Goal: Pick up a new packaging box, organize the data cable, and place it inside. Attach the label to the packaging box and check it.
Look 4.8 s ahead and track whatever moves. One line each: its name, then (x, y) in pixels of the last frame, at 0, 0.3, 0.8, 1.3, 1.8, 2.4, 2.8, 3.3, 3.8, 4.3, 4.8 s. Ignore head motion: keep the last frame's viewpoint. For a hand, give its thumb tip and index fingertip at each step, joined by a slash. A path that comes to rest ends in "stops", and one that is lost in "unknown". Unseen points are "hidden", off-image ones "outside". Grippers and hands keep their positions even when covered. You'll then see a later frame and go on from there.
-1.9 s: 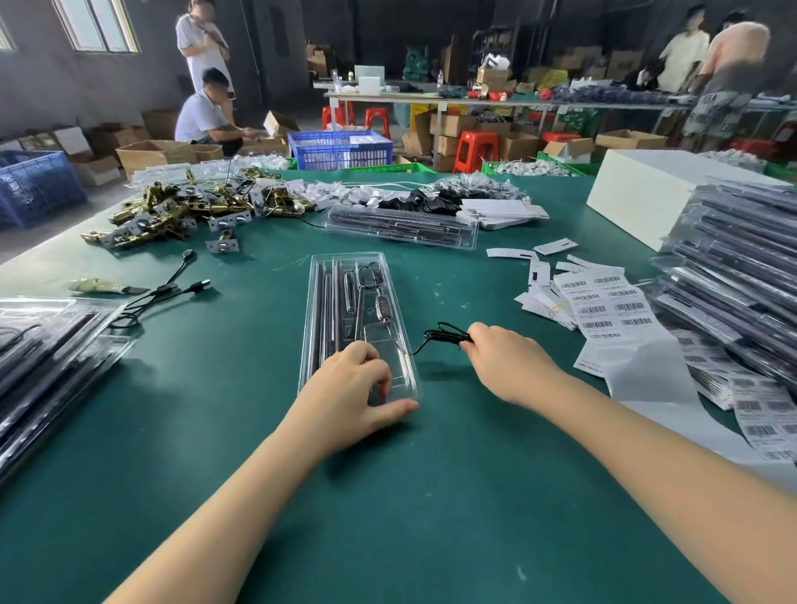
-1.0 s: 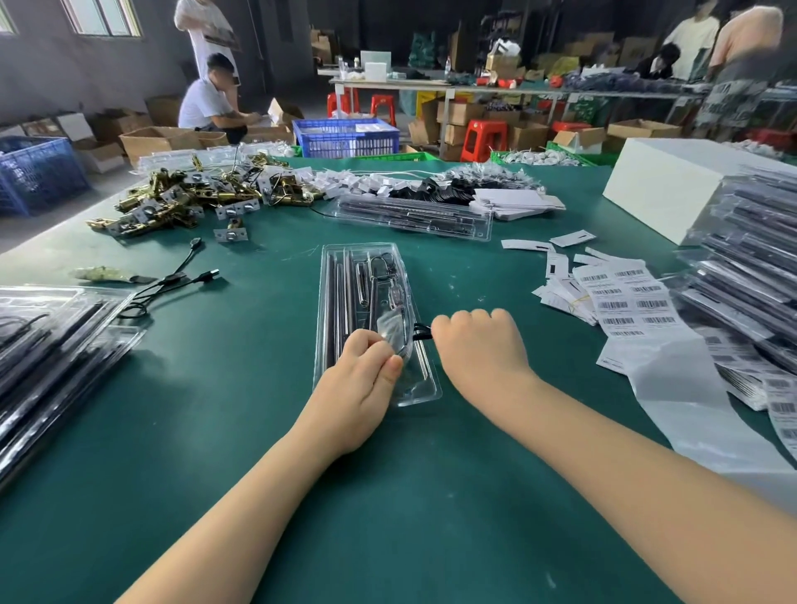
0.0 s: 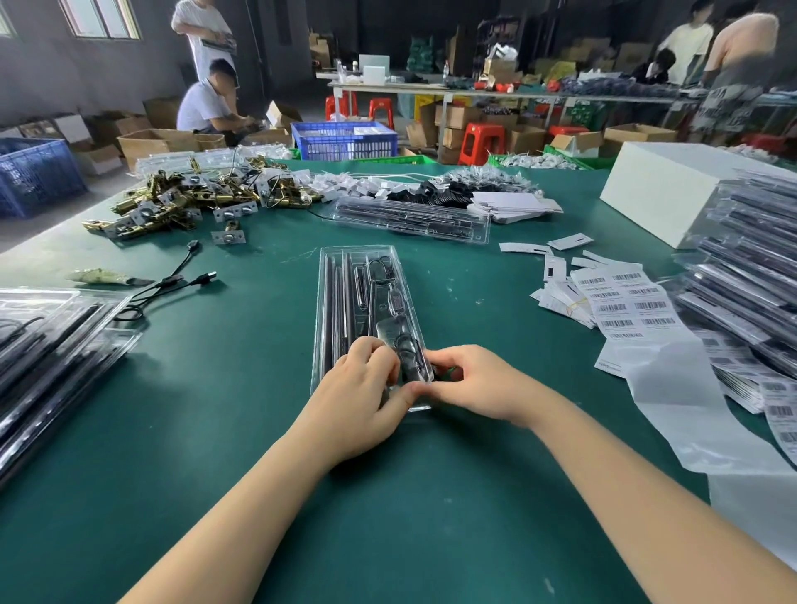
clear plastic blister package: (366, 321) (367, 322) (368, 321) (392, 325) (392, 323) (393, 323) (393, 324) (392, 325) (392, 325) stops
long barcode label sheet: (660, 355) (660, 355) (660, 355) (660, 355) (660, 355) (660, 355) (660, 355) (660, 355) (660, 355) (655, 327) (681, 351)
left hand: (418, 385)/(390, 381) (429, 406)/(398, 359) (426, 401)/(393, 342) (428, 421)/(409, 351) (437, 419)/(412, 350) (430, 404)/(406, 340) (431, 406)/(411, 352) (436, 416)/(411, 381) (440, 415)/(410, 388) (439, 410)/(418, 379) (439, 411)/(416, 386)
right hand: (404, 390)/(400, 384) (405, 393)/(396, 374) (405, 382)/(403, 375) (433, 349)/(438, 350) (444, 369)/(441, 352) (411, 397)/(423, 362) (403, 387)/(422, 369) (428, 414)/(426, 370) (471, 349)/(470, 329) (562, 309)/(563, 314) (564, 282)/(580, 296)

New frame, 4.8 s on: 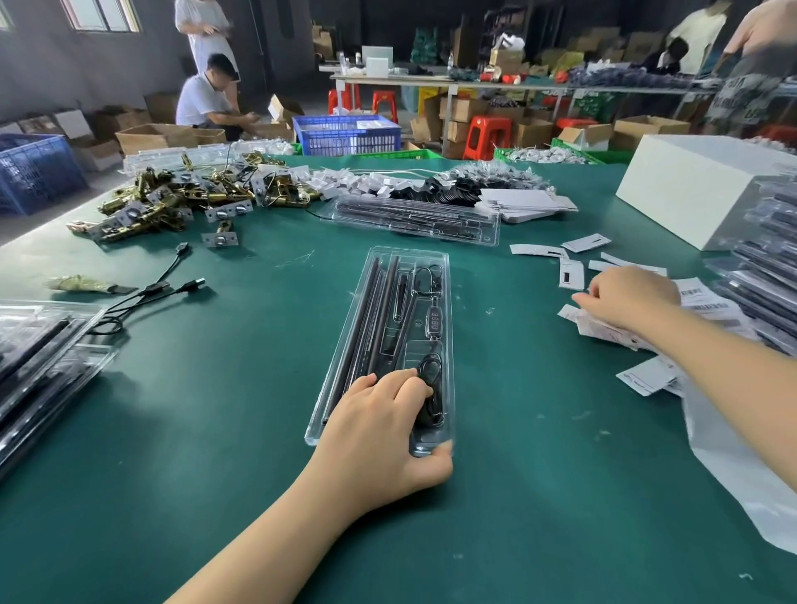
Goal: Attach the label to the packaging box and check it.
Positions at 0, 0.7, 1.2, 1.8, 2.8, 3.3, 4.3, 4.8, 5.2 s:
coiled black data cable: (431, 386) (432, 385) (431, 385) (433, 385) (430, 379) (425, 381) (426, 380) (425, 377) (425, 365)
white product insert card: hidden (588, 296) (586, 299) (595, 242) (602, 275) (468, 403) (480, 380) (483, 407) (461, 400)
long barcode label sheet: (722, 374) (731, 388) stops
left hand: (447, 445)/(420, 412) (448, 446)/(423, 412) (447, 443)/(420, 413) (448, 446)/(421, 412) (443, 416)/(422, 380) (434, 404)/(421, 374) (434, 410)/(423, 372) (429, 398)/(422, 370) (428, 397)/(420, 380)
right hand: (582, 289)/(601, 305) (611, 300)/(602, 308) (587, 303)/(617, 315) (586, 252)/(602, 241) (631, 278)/(632, 294) (466, 414)/(455, 395) (480, 392)/(461, 376) (488, 421)/(455, 410) (463, 412)/(431, 391)

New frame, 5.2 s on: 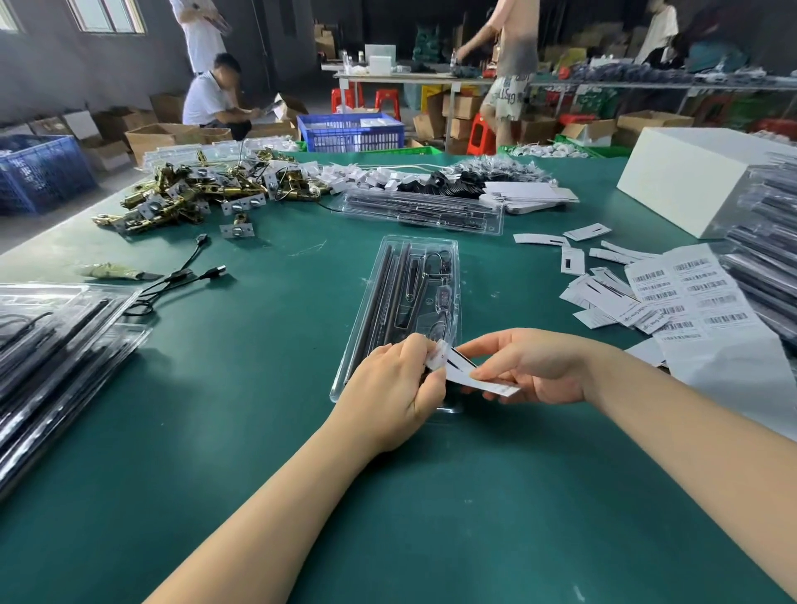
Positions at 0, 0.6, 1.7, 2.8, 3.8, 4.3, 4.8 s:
coiled black data cable: (437, 338) (437, 357) (436, 355) (437, 357) (435, 376) (438, 381) (439, 389)
white product insert card: (470, 371) (471, 362) (484, 348) (464, 347) (440, 341) (436, 342) (438, 348)
left hand: (440, 365)/(432, 353) (448, 373)/(430, 357) (444, 368)/(432, 346) (442, 367)/(432, 347) (449, 376)/(428, 356) (456, 390)/(429, 365) (472, 419)/(439, 368)
right hand: (472, 382)/(442, 364) (473, 375)/(446, 359) (490, 362)/(470, 340) (468, 359)/(444, 341) (449, 347)/(443, 329) (446, 347)/(445, 332) (454, 346)/(467, 329)

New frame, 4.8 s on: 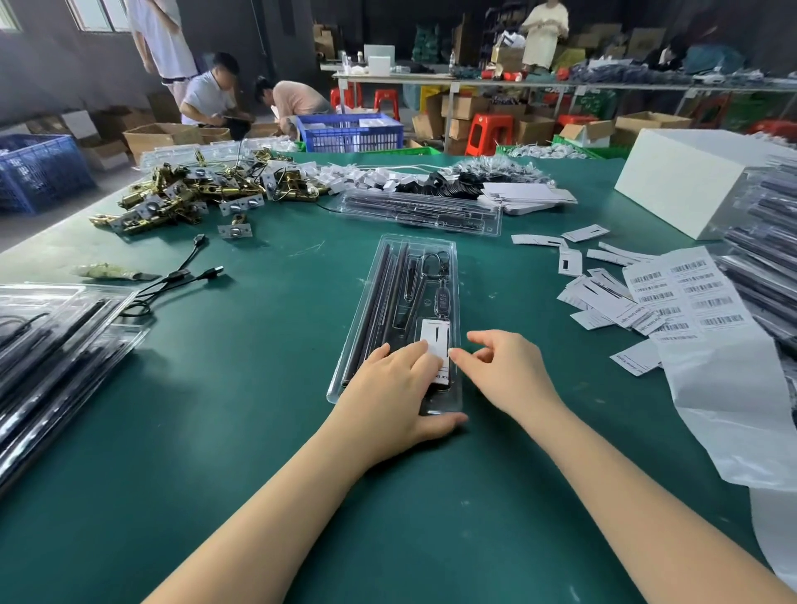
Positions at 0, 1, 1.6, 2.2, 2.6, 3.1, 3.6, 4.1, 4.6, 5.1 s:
clear plastic blister package: (405, 315) (421, 309) (389, 288) (347, 267) (345, 265) (361, 274) (453, 259) (419, 343) (437, 355) (419, 353)
coiled black data cable: (436, 390) hidden hidden hidden hidden hidden hidden (486, 343) (519, 361) (525, 361)
white product insert card: (435, 349) (449, 335) (439, 314) (416, 298) (415, 299) (424, 305) (493, 273) hidden hidden hidden
long barcode label sheet: (712, 351) (712, 351) (712, 351) (712, 351) (712, 351) (712, 351) (712, 351) (712, 351) (718, 388) (736, 386)
left hand: (468, 419)/(436, 368) (448, 380)/(435, 388) (396, 335)/(384, 322) (394, 331)/(366, 322) (395, 330)/(366, 322) (401, 334)/(378, 323) (359, 315)/(345, 299) (417, 362)/(420, 301) (436, 377)/(461, 352) (437, 360)/(454, 321)
right hand: (451, 347)/(464, 330) (460, 345)/(459, 362) (460, 338)/(442, 339) (446, 348)/(444, 346) (445, 354)/(450, 343) (452, 336)/(457, 324) (510, 259)/(502, 247) (558, 341)/(510, 335) (642, 309)/(676, 275) (682, 293)/(685, 285)

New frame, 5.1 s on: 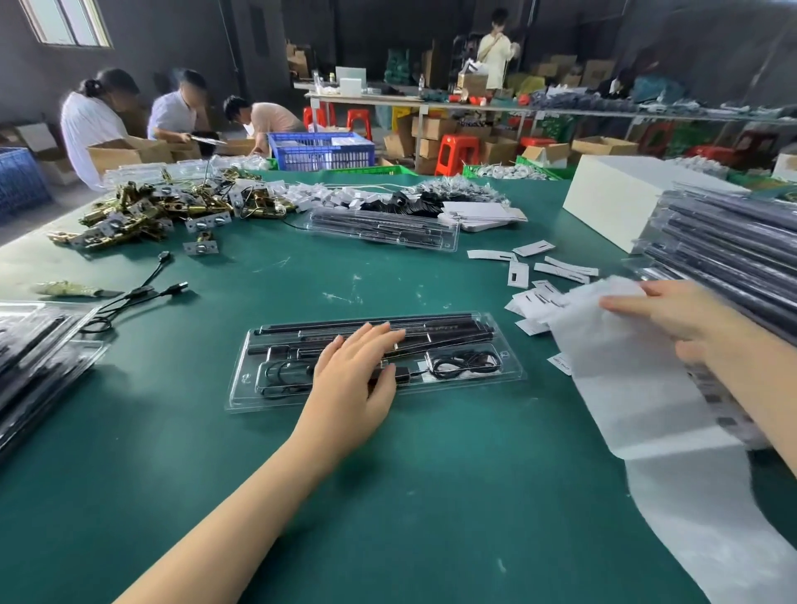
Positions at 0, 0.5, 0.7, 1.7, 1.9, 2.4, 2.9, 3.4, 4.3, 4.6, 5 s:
long barcode label sheet: (641, 380) (467, 385) (458, 390) (463, 408) (464, 406) (462, 407) (433, 403) (436, 406) (447, 415) (589, 390) (615, 383)
small barcode sticker: hidden (431, 308) (428, 324) (455, 338) (455, 333) (443, 330) (430, 327) (429, 332) (427, 341) (316, 280) (325, 339)
left hand: (387, 366)/(402, 329) (408, 316)/(392, 281) (440, 327)/(435, 301) (458, 347)/(458, 350) (452, 345)/(453, 353) (456, 363)/(459, 352) (447, 346)/(448, 312) (456, 347)/(455, 348) (419, 330)/(416, 344) (294, 280)/(299, 288) (310, 329)/(311, 338)
right hand: (597, 301)/(602, 294) (464, 331)/(466, 313) (459, 349)/(463, 330) (445, 361)/(439, 350) (445, 359)/(451, 339) (449, 362)/(447, 353) (450, 362)/(454, 331) (446, 369)/(447, 353) (440, 383)/(440, 365) (548, 346)/(549, 319) (588, 374)/(608, 336)

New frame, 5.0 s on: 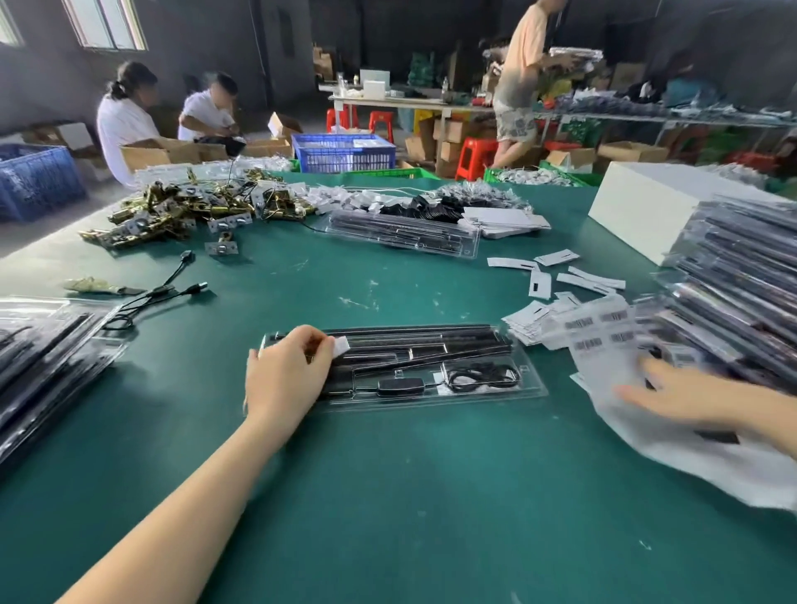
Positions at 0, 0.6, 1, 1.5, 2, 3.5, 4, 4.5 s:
clear plastic blister package: (398, 366) (398, 366) (398, 366) (398, 366) (398, 366) (398, 366) (398, 366) (382, 358)
coiled black data cable: (481, 377) (481, 377) (481, 377) (481, 377) (481, 377) (481, 377) (481, 377) (452, 375)
long barcode label sheet: (641, 405) (648, 383) (616, 377) stops
small barcode sticker: (339, 346) (350, 334) (330, 323) (349, 329) (374, 339) (338, 375) (332, 381) (324, 364)
left hand: (324, 335)/(325, 345) (330, 322)/(334, 332) (305, 316)/(310, 327) (333, 329)/(332, 334) (356, 335)/(357, 343) (312, 372)/(311, 384) (322, 374)/(330, 376) (320, 372)/(302, 355)
right hand: (612, 394)/(634, 354) (551, 315)/(581, 284) (367, 360)/(363, 345) (361, 367)/(368, 369) (378, 325)/(375, 340) (352, 358)/(356, 370) (333, 383)/(333, 369) (478, 366)/(517, 357)

